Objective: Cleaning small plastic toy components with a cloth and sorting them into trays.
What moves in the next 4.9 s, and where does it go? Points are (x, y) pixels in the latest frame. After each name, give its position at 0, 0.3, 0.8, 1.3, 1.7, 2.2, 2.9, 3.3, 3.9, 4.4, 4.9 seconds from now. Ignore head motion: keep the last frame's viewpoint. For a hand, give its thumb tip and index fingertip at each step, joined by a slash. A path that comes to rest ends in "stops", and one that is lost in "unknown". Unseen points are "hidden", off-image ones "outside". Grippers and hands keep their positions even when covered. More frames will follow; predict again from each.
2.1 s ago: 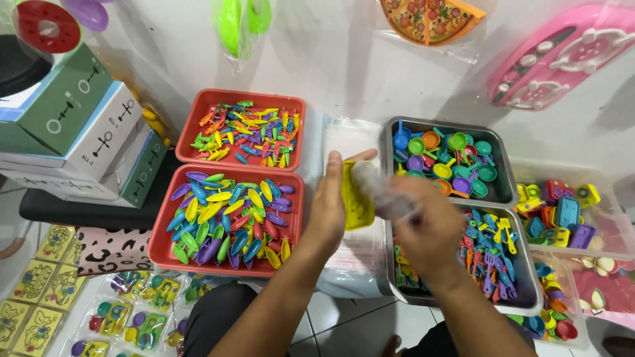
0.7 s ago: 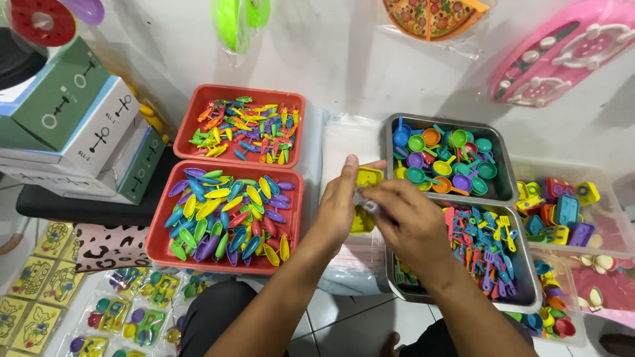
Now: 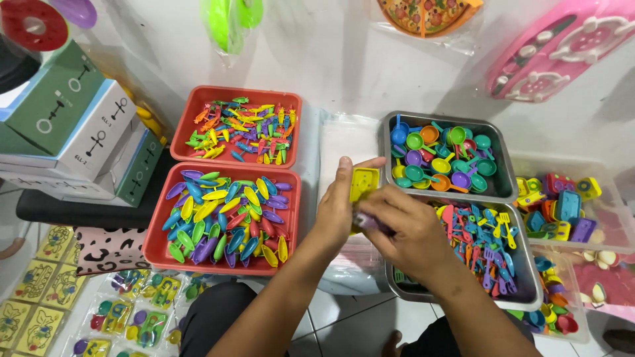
yellow toy stove with purple burners: (363, 194) (363, 195) (361, 198) (369, 208) (367, 199) (380, 174) (365, 192) (367, 183) (359, 187) (355, 179) (348, 177)
purple cleaning cloth: (368, 221) (368, 221) (395, 202) (376, 202) (388, 197) (386, 218) (381, 193) (375, 209) (372, 205) (359, 219) (385, 229)
left hand: (343, 162)/(385, 162) (343, 163)/(383, 160) (338, 156)/(378, 159) (358, 171)/(383, 168) (358, 157)/(387, 189) (369, 172)/(384, 168) (361, 162)/(382, 175) (358, 158)/(381, 178) (345, 151)/(372, 172) (329, 157)/(367, 149) (320, 157)/(357, 138)
right hand: (360, 217)/(354, 209) (362, 218)/(356, 212) (389, 192)/(387, 177) (377, 200)/(367, 190) (382, 194)/(378, 182) (375, 200)/(369, 192) (382, 181)/(376, 178) (370, 207)/(366, 197) (364, 202)/(361, 195) (358, 208)/(350, 203) (372, 199)/(366, 196)

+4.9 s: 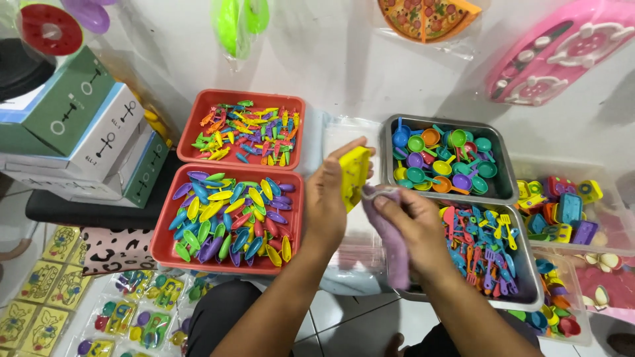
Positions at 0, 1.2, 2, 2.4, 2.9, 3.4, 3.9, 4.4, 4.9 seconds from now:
yellow toy stove with purple burners: (353, 178) (362, 184) (352, 181) (361, 180) (353, 180) (361, 181) (361, 193) (355, 190) (370, 186)
purple cleaning cloth: (389, 230) (364, 220) (371, 221) (368, 221) (358, 210) (362, 201) (376, 215) (366, 218) (371, 219)
left hand: (326, 158)/(362, 140) (344, 160)/(369, 167) (320, 153)/(363, 146) (343, 158)/(374, 151) (327, 154)/(367, 144) (344, 158)/(374, 158) (341, 161)/(369, 170) (335, 157)/(367, 167) (344, 162)/(386, 168)
right hand: (377, 200)/(371, 197) (360, 216)/(353, 208) (370, 222)/(363, 208) (360, 207)/(355, 203) (364, 207)/(351, 207) (370, 201)/(359, 204) (374, 199)/(372, 193) (362, 210)/(354, 204) (366, 210)/(360, 203)

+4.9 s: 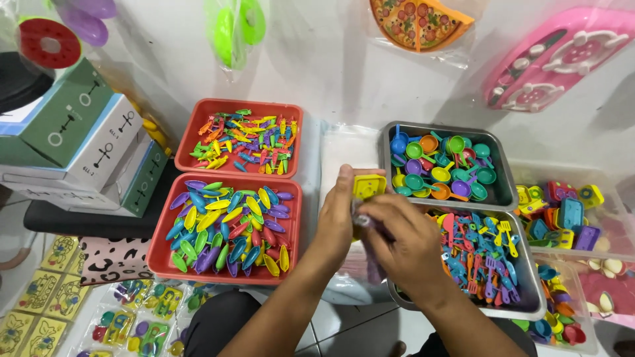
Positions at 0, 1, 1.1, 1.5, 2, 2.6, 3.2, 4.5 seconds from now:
yellow toy stove with purple burners: (367, 193) (352, 201) (358, 199) (362, 194) (371, 203) (364, 197) (354, 192) (367, 190)
purple cleaning cloth: (368, 226) (392, 229) (393, 234) (397, 225) (388, 207) (374, 211) (371, 221) (367, 219)
left hand: (341, 170)/(383, 175) (330, 162)/(367, 167) (339, 161)/(360, 156) (356, 171)/(372, 165) (357, 181)/(384, 162) (340, 172)/(379, 160) (329, 165)/(364, 156) (344, 171)/(381, 175)
right hand: (363, 217)/(357, 210) (382, 212)/(379, 199) (390, 210)/(384, 195) (376, 203)/(388, 186) (384, 197)/(382, 184) (371, 210)/(366, 196) (367, 221)/(359, 207) (369, 216)/(360, 205)

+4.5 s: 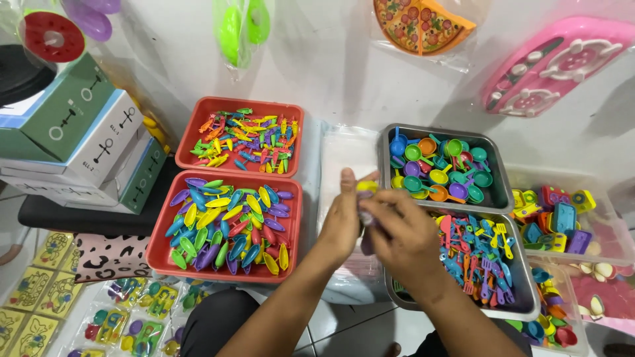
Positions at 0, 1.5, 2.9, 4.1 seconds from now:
yellow toy stove with purple burners: (366, 189) (348, 198) (351, 199) (367, 217)
purple cleaning cloth: (366, 218) (373, 212) (373, 225) (391, 206)
left hand: (344, 170)/(380, 175) (320, 164)/(362, 153) (324, 163)/(372, 162) (348, 170)/(386, 191)
right hand: (368, 215)/(360, 204) (372, 218)/(367, 199) (364, 214)/(361, 206) (384, 194)/(382, 186)

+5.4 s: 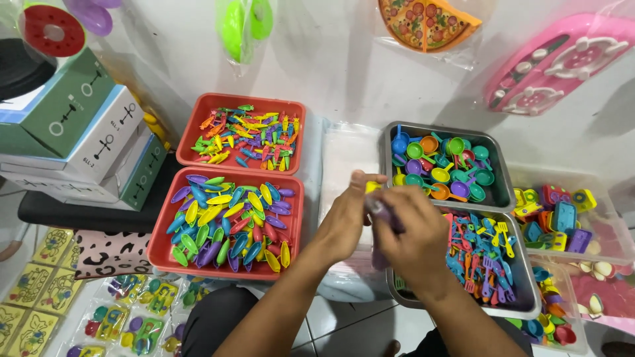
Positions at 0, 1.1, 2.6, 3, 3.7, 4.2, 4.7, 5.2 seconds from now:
yellow toy stove with purple burners: (372, 189) (336, 190) (352, 192) (369, 202) (374, 200) (368, 195) stops
purple cleaning cloth: (381, 217) (341, 234) (362, 237) (382, 216) (482, 229) (473, 228) (391, 228) (353, 231)
left hand: (353, 175)/(388, 183) (298, 151)/(342, 145) (332, 162)/(371, 159) (358, 169)/(390, 173) (392, 206)/(386, 184) (465, 238)/(446, 217) (368, 223)/(373, 211) (349, 234)/(340, 204)
right hand: (378, 212)/(376, 194) (349, 249)/(339, 234) (354, 238)/(349, 224) (375, 211)/(373, 200) (473, 200)/(483, 187) (484, 213)/(500, 179) (418, 232)/(437, 225) (506, 277)/(506, 270)

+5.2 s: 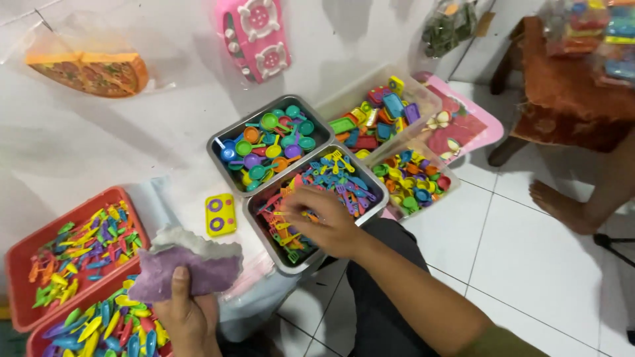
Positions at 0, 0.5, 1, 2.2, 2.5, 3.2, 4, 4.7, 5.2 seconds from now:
purple cleaning cloth: (189, 266) (201, 259) (141, 204) (157, 219) (149, 214) (161, 220) (157, 215) (170, 211) (168, 215)
small yellow toy pot: hidden hidden hidden (170, 216) (178, 201) (177, 205) (179, 202) (177, 206) (185, 199)
left hand: (182, 273)/(163, 254) (193, 267)/(172, 243) (111, 208)/(125, 189) (151, 217)/(169, 230) (139, 219)/(164, 210) (145, 225)/(160, 203) (151, 223)/(165, 212) (160, 222)/(195, 220) (146, 221)/(175, 206)
right hand: (289, 221)/(287, 215) (426, 180)/(427, 180) (422, 169)/(425, 173) (178, 229)/(155, 207) (180, 216)/(171, 187) (180, 219)/(168, 190) (179, 218)/(173, 188) (181, 221)/(168, 192) (190, 210)/(180, 185)

